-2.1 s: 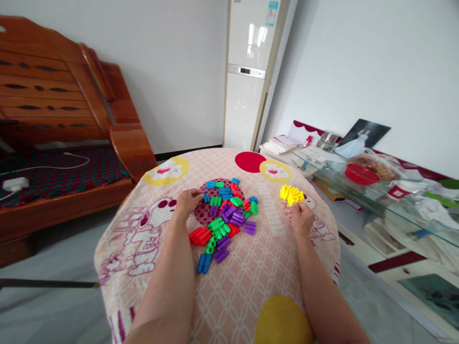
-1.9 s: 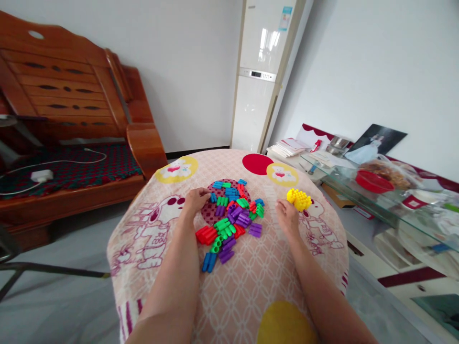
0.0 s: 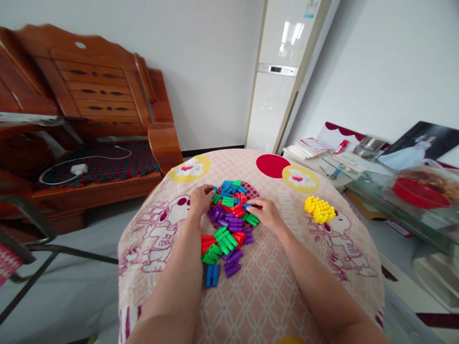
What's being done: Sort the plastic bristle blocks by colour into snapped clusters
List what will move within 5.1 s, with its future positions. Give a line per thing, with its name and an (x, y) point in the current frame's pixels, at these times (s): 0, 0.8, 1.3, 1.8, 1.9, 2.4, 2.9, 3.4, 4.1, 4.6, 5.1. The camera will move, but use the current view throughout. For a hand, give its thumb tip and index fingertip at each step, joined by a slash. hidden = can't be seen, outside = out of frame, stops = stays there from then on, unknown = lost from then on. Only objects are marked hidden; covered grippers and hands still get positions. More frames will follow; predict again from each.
blue bristle block: (247, 206) (280, 193) (278, 197) stops
blue bristle block: hidden hidden hidden hidden (225, 191) (226, 182) (252, 202) (286, 197) stops
left hand: (213, 192)/(215, 189) (214, 191)/(215, 189) (214, 191)/(215, 188) (223, 192)/(231, 183) (225, 193)/(232, 185) (226, 188)/(225, 184) (255, 201)/(254, 197) (228, 186)/(225, 183) (223, 187)/(224, 182) (228, 198)/(234, 198) (226, 196)/(229, 194)
right hand: (249, 208)/(246, 206) (277, 197)/(279, 199) (283, 195)/(278, 190) (282, 197)/(283, 197) (281, 197)/(283, 198) (286, 191)/(285, 189) (254, 203)/(251, 191) (286, 190)/(284, 191) (281, 195)/(283, 199) (276, 195)/(275, 200) (273, 196)/(272, 200)

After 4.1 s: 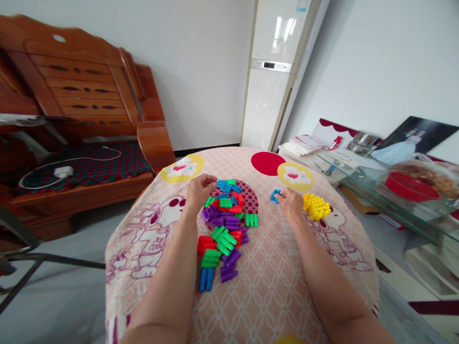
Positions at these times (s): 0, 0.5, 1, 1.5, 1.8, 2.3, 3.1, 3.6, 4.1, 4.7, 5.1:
blue bristle block: (224, 196) (224, 196) (222, 197) (236, 198) (246, 200) (288, 194) (284, 200) stops
left hand: (217, 185)/(217, 181) (222, 197)/(228, 197) (220, 196)/(223, 193) (235, 193)/(237, 190) (247, 198)/(246, 195) (234, 189)/(234, 187) (213, 183)/(215, 181) (226, 193)/(229, 183) (227, 194)/(226, 187) (231, 198)/(233, 191) (237, 195)/(239, 187)
right hand: (277, 193)/(278, 196) (271, 193)/(270, 197) (268, 194)/(267, 198) (255, 200)/(251, 196) (249, 202)/(246, 202) (290, 192)/(289, 195) (286, 192)/(282, 197) (287, 191)/(282, 198) (286, 191)/(282, 198) (287, 191)/(283, 197) (280, 184)/(277, 184)

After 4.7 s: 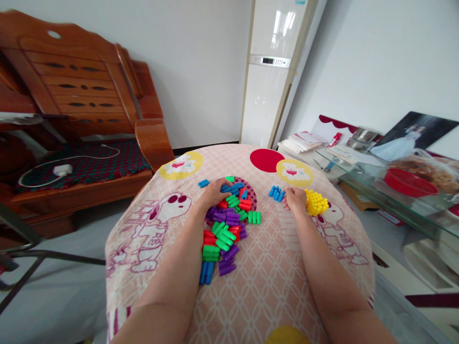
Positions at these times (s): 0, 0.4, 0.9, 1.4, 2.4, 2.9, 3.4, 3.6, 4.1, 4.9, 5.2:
blue bristle block: (227, 189) (228, 183) (246, 203) (279, 186) (276, 194) hidden hidden hidden hidden hidden hidden
blue bristle block: hidden hidden hidden (224, 181) (233, 184) (248, 200) (287, 178) (288, 184) (282, 194) hidden hidden
blue bristle block: (204, 183) (204, 183) (204, 183) (204, 183) (204, 183) (204, 183) (204, 183) (204, 183) (208, 182) (213, 181) (244, 182)
left hand: (230, 194)/(231, 187) (235, 190)/(237, 184) (240, 205)/(246, 199) (233, 188)/(232, 184) (238, 192)/(244, 183) (248, 201)/(249, 192) (241, 188)/(241, 184) (241, 189)/(240, 184) (218, 177)/(217, 175) (210, 186)/(212, 181) (240, 184)/(241, 183)
right hand: (286, 188)/(281, 194) (278, 180)/(275, 180) (253, 207)/(247, 206) (281, 186)/(278, 183) (275, 189)/(274, 191) (251, 202)/(246, 196) (290, 180)/(289, 176) (291, 185)/(289, 183) (287, 187)/(286, 191) (290, 178)/(285, 179) (262, 188)/(259, 180)

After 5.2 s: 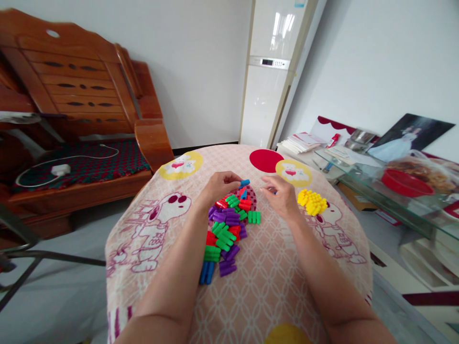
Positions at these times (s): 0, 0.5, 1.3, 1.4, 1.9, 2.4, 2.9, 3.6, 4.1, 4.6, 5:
blue bristle block: (245, 183) (256, 190) (283, 195) (283, 195) hidden hidden hidden hidden hidden hidden hidden
blue bristle block: (239, 186) (239, 186) (239, 186) (239, 186) (239, 186) (235, 186) (237, 187) (258, 180) (289, 194) (289, 194) hidden
left hand: (240, 185)/(241, 184) (250, 187)/(249, 181) (235, 179)/(234, 176) (234, 178)/(233, 176) (216, 171)/(216, 170) (215, 172)/(215, 172) stops
right hand: (262, 188)/(259, 180) (256, 193)/(253, 183) (287, 200)/(284, 197) (287, 199)/(285, 196) (249, 188)/(251, 188) (239, 185)/(237, 183) (266, 184)/(262, 184) (262, 181)/(259, 175) (293, 193)/(290, 190) (262, 189)/(259, 182) (250, 197)/(246, 197)

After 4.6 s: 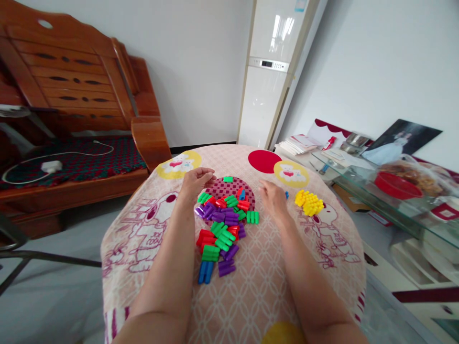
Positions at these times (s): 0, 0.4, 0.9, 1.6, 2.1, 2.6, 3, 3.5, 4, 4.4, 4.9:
blue bristle block: (242, 195) (245, 194) (247, 197) (247, 202) (289, 196) (285, 201) hidden hidden hidden hidden hidden
blue bristle block: (202, 271) (202, 271) (202, 271) (202, 271) (202, 271) (202, 271) (202, 271) (202, 271) (202, 271) (202, 271) (199, 281)
blue bristle block: (209, 271) (209, 271) (209, 271) (209, 271) (209, 271) (209, 271) (209, 271) (209, 271) (209, 271) (209, 271) (226, 235)
red bristle block: hidden (244, 205) (243, 193) (240, 194) (234, 187) (235, 188) (242, 190) (236, 191) hidden hidden hidden
left hand: (214, 175)/(214, 173) (215, 175)/(215, 174) (216, 175)/(215, 174) (243, 194)/(243, 189) (235, 185)/(233, 181) (236, 186)/(234, 182) (242, 189)/(240, 186) (236, 187)/(236, 186) (207, 183)/(208, 179) (206, 185)/(206, 182) (203, 185)/(203, 182)
right hand: (261, 189)/(258, 183) (249, 197)/(245, 197) (248, 198)/(244, 197) (247, 200)/(242, 192) (295, 194)/(290, 190) (292, 200)/(286, 200) (275, 190)/(271, 189) (247, 206)/(240, 199) (230, 246)/(222, 237) (226, 219)/(221, 218) (201, 275)/(203, 278)

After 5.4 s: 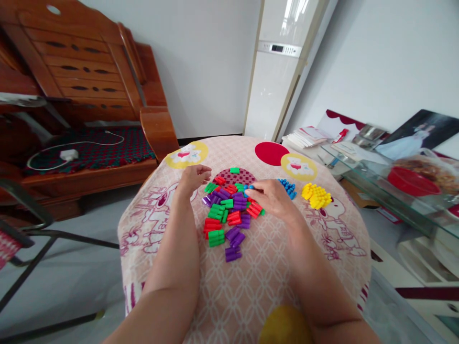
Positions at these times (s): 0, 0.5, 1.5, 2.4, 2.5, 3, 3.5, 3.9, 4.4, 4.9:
blue bristle block: (249, 189) (278, 185) hidden hidden hidden hidden hidden hidden hidden hidden
blue bristle block: (249, 192) (277, 191) (270, 199) (270, 199) (270, 199) (275, 194) (279, 190) (279, 190) hidden hidden
left hand: (212, 175)/(211, 172) (214, 176)/(213, 173) (215, 176)/(215, 173) (213, 176)/(214, 173) (213, 175)/(213, 173) (212, 175)/(213, 173) (213, 176)/(213, 172) (213, 176)/(213, 173) (212, 177)/(214, 172) (219, 184)/(223, 184)
right hand: (247, 192)/(258, 203) (278, 187)/(279, 192) (234, 201)/(228, 206) (265, 186)/(258, 182) (275, 186)/(267, 183) (274, 200)/(267, 201) (282, 188)/(281, 190) (280, 192)/(280, 191) (290, 172)/(287, 174) (241, 176)/(236, 170)

